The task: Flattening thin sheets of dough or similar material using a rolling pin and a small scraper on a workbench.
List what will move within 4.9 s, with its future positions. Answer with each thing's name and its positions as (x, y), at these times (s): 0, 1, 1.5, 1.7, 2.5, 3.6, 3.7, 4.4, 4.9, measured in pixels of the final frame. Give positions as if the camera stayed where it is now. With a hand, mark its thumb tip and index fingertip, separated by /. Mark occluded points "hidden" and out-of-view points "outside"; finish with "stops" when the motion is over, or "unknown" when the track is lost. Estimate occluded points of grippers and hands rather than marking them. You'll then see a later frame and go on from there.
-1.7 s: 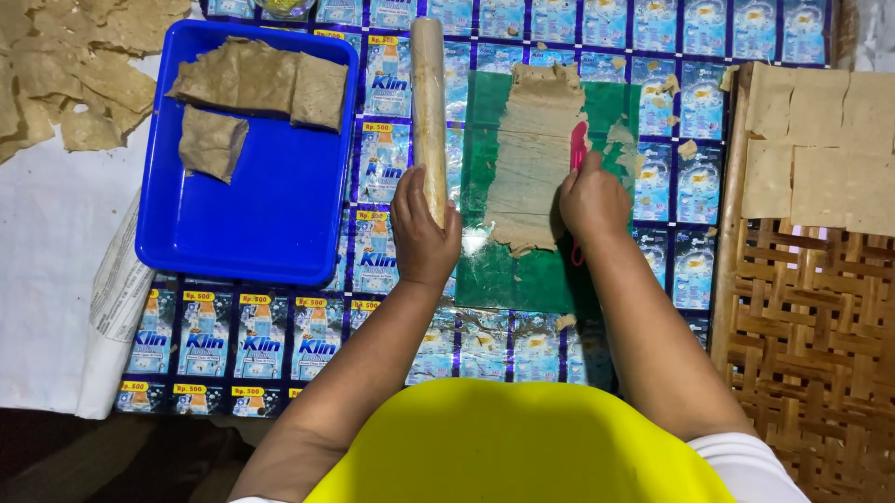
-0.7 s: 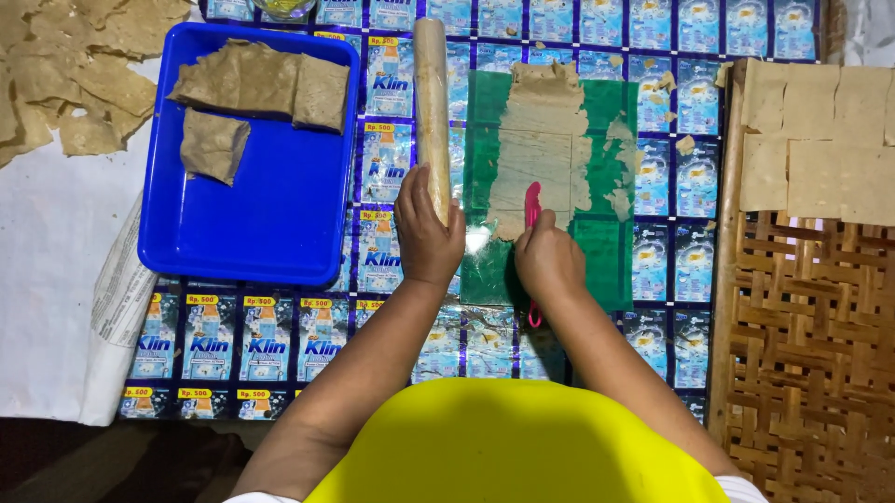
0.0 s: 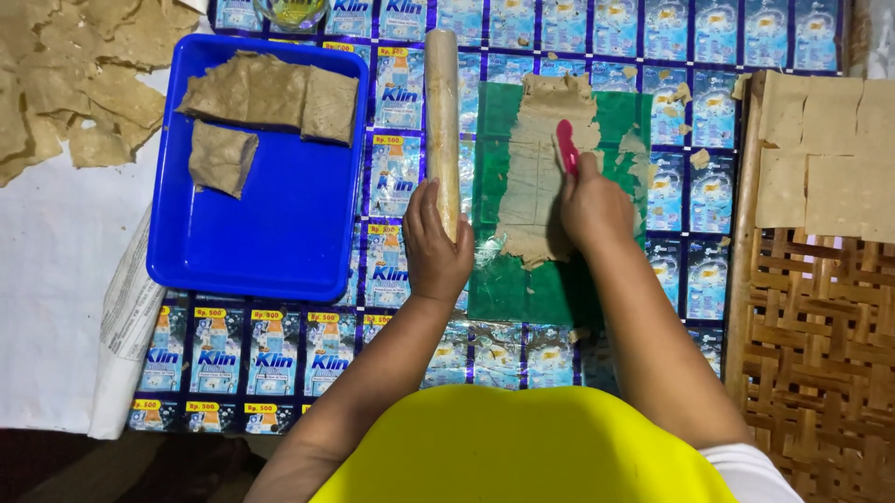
pink plastic scraper: (569, 158) (620, 153) (617, 254) (582, 274) (613, 267) (611, 230) (614, 228) (644, 226) (644, 226)
cut rectangular dough piece: hidden (559, 189) (559, 189) (559, 189) (559, 189) (582, 155) (604, 162) (747, 286) outside
left hand: (461, 217)/(439, 181) (459, 217)/(438, 183) (456, 216)/(437, 181) (456, 216)/(437, 183) (498, 216)/(497, 186) (580, 153)/(576, 146) (602, 160)/(599, 151) (704, 242)/(683, 247) (724, 308)/(731, 260)
right hand: (571, 180)/(581, 173) (633, 159)/(612, 149) (620, 260)/(616, 277) (581, 284)/(579, 288) (626, 292)/(608, 274) (618, 244)/(615, 223) (624, 222)/(610, 207) (815, 299)/(781, 289) outside

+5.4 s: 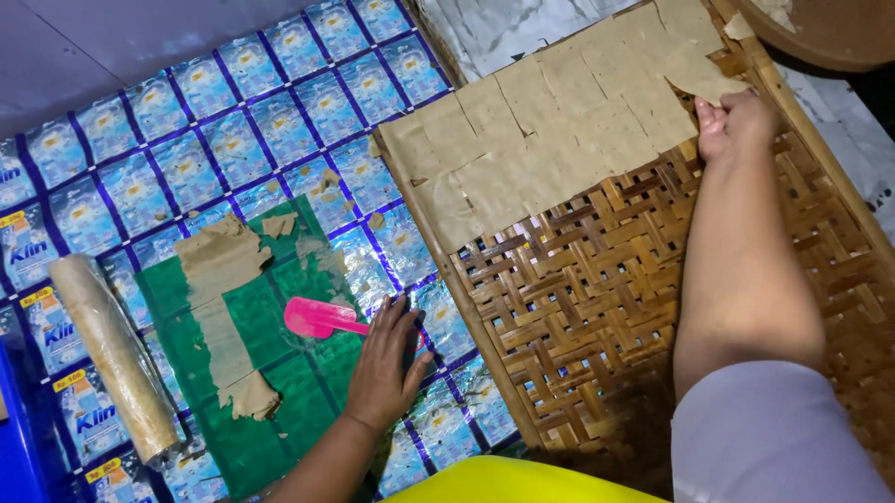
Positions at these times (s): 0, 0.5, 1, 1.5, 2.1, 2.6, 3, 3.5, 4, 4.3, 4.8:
wooden rolling pin: (116, 359) (116, 359) (116, 359) (116, 359) (116, 359) (116, 359) (116, 359) (116, 359) (131, 345) (236, 289) (246, 295)
pink plastic scraper: (343, 323) (343, 323) (343, 323) (328, 322) (261, 401) (249, 294) (276, 233) (260, 289) (251, 422) (250, 398) (250, 398)
thin dough sheet: (222, 305) (222, 305) (222, 305) (222, 305) (190, 326) (192, 292) (233, 277) (199, 313) (154, 294) stops
cut rectangular dough piece: (708, 81) (710, 96) (691, 110) hidden hidden hidden hidden hidden hidden hidden hidden
left hand: (432, 353)/(415, 310) (432, 351)/(417, 309) (430, 352)/(416, 311) (304, 376)/(305, 349) (208, 434)/(187, 402) (235, 345)/(212, 319) (206, 265)/(201, 242) (226, 325)/(222, 297) (145, 398)/(101, 370) (214, 331)/(206, 284) (178, 286)/(179, 298)
right hand: (730, 101)/(734, 100) (729, 112)/(729, 106) (690, 162)/(703, 143) (355, 337)/(341, 315) (285, 398)/(276, 392) (266, 294)/(280, 293) (294, 230)/(301, 229) (294, 294)/(284, 281) (264, 395)/(264, 380) (226, 258)/(261, 249) (261, 252)/(286, 253)

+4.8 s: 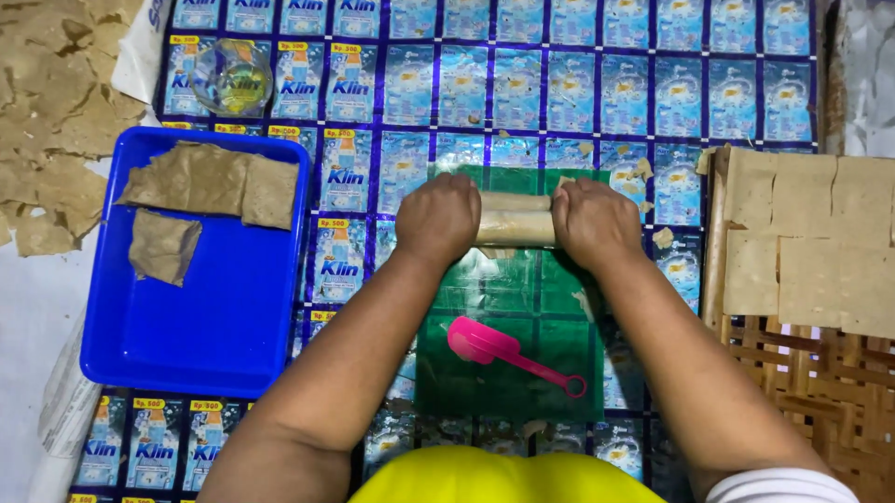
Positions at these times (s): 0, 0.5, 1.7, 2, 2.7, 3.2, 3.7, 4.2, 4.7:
wooden rolling pin: (515, 228) (511, 198) (508, 226) (503, 214) (502, 235) (505, 209) (506, 234) (501, 269) (505, 231)
left hand: (474, 189)/(461, 197) (477, 136)/(460, 164) (464, 190)/(463, 159) (460, 181)/(447, 133) (462, 198)/(457, 167) (458, 169)/(453, 119) (472, 221)/(462, 189) (468, 278)/(459, 236) (475, 192)/(458, 153)
right hand: (557, 196)/(569, 206) (562, 160)/(571, 179) (557, 203)/(557, 157) (538, 179)/(568, 142) (541, 203)/(550, 159) (535, 161)/(565, 120) (535, 216)/(568, 177) (523, 285)/(567, 236) (535, 202)/(573, 160)

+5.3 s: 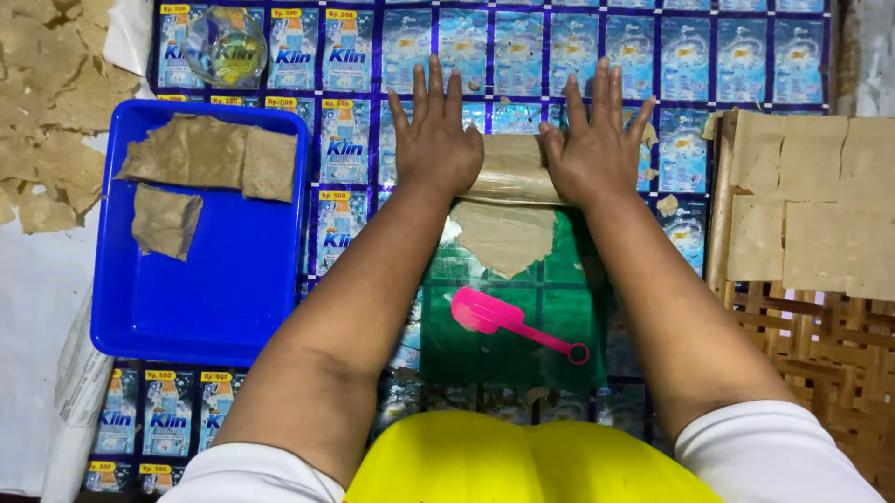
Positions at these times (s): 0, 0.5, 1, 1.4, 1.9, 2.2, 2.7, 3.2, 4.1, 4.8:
wooden rolling pin: (513, 186) (504, 233) (507, 246) (506, 288) (510, 278) (506, 297) (558, 280) (491, 261) (508, 245) (498, 252)
pink plastic scraper: (513, 323) (513, 323) (513, 323) (513, 323) (513, 323) (513, 323) (543, 355) (646, 306) (657, 305) (657, 305)
left hand: (468, 129)/(450, 74) (469, 224)/(465, 184) (473, 242)/(466, 202) (465, 317)/(458, 268) (464, 296)/(464, 251) (504, 283)/(511, 237) (594, 249)/(574, 199) (449, 288)/(445, 244) (484, 222)/(473, 185) (459, 260)/(446, 215)
right hand: (545, 124)/(577, 78) (539, 226)/(570, 176) (540, 251)/(575, 199) (532, 328)/(573, 274) (556, 302)/(572, 257) (545, 349)/(548, 312) (563, 393)/(592, 365) (678, 362)/(690, 359) (542, 210)/(574, 170) (523, 263)/(559, 217)

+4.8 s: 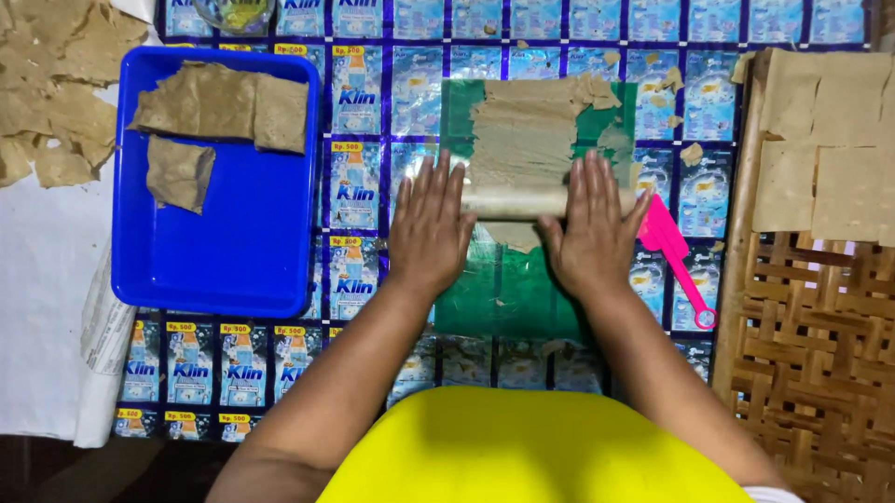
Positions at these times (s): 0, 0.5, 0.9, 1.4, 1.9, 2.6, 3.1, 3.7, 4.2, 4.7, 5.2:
wooden rolling pin: (513, 203) (510, 134) (513, 200) (515, 187) (515, 153) (512, 188) (516, 182) (510, 237) (512, 221) (511, 202) (515, 252)
left hand: (475, 211)/(461, 167) (463, 86)/(453, 36) (473, 201)/(465, 161) (484, 179)/(464, 138) (471, 106)/(457, 60) (473, 185)/(467, 146) (467, 137)/(466, 95) (473, 233)/(464, 186) (476, 214)/(467, 172) (472, 178)/(463, 138) (470, 286)/(465, 238)
right hand: (539, 214)/(576, 165) (547, 77)/(574, 30) (542, 214)/(581, 162) (541, 193)/(584, 136) (546, 101)/(575, 52) (540, 191)/(578, 137) (550, 121)/(572, 80) (545, 228)/(579, 176) (543, 208)/(580, 160) (541, 171)/(576, 122) (545, 275)/(573, 227)

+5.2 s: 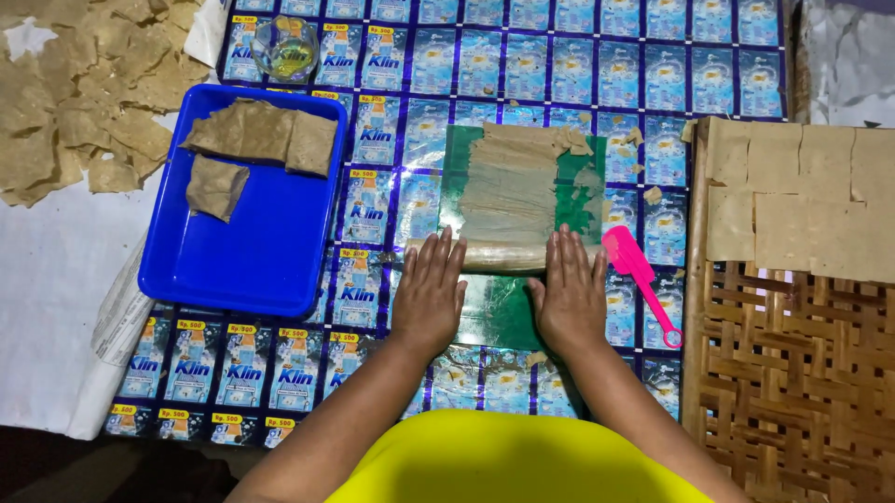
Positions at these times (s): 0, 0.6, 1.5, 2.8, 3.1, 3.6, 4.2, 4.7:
wooden rolling pin: (503, 256) (501, 216) (499, 243) (501, 241) (501, 230) (506, 184) (502, 227) (422, 182)
left hand: (465, 283)/(462, 242) (473, 188)/(462, 161) (459, 264)/(460, 227) (464, 263)/(461, 223) (472, 251)/(462, 207) (484, 135)/(468, 110) (473, 242)/(470, 202) (423, 241)/(390, 210)
right hand: (529, 279)/(552, 236) (523, 194)/(549, 159) (529, 269)/(540, 230) (518, 274)/(550, 225) (517, 265)/(551, 216) (527, 141)/(549, 113) (523, 260)/(548, 213) (627, 309)/(634, 267)

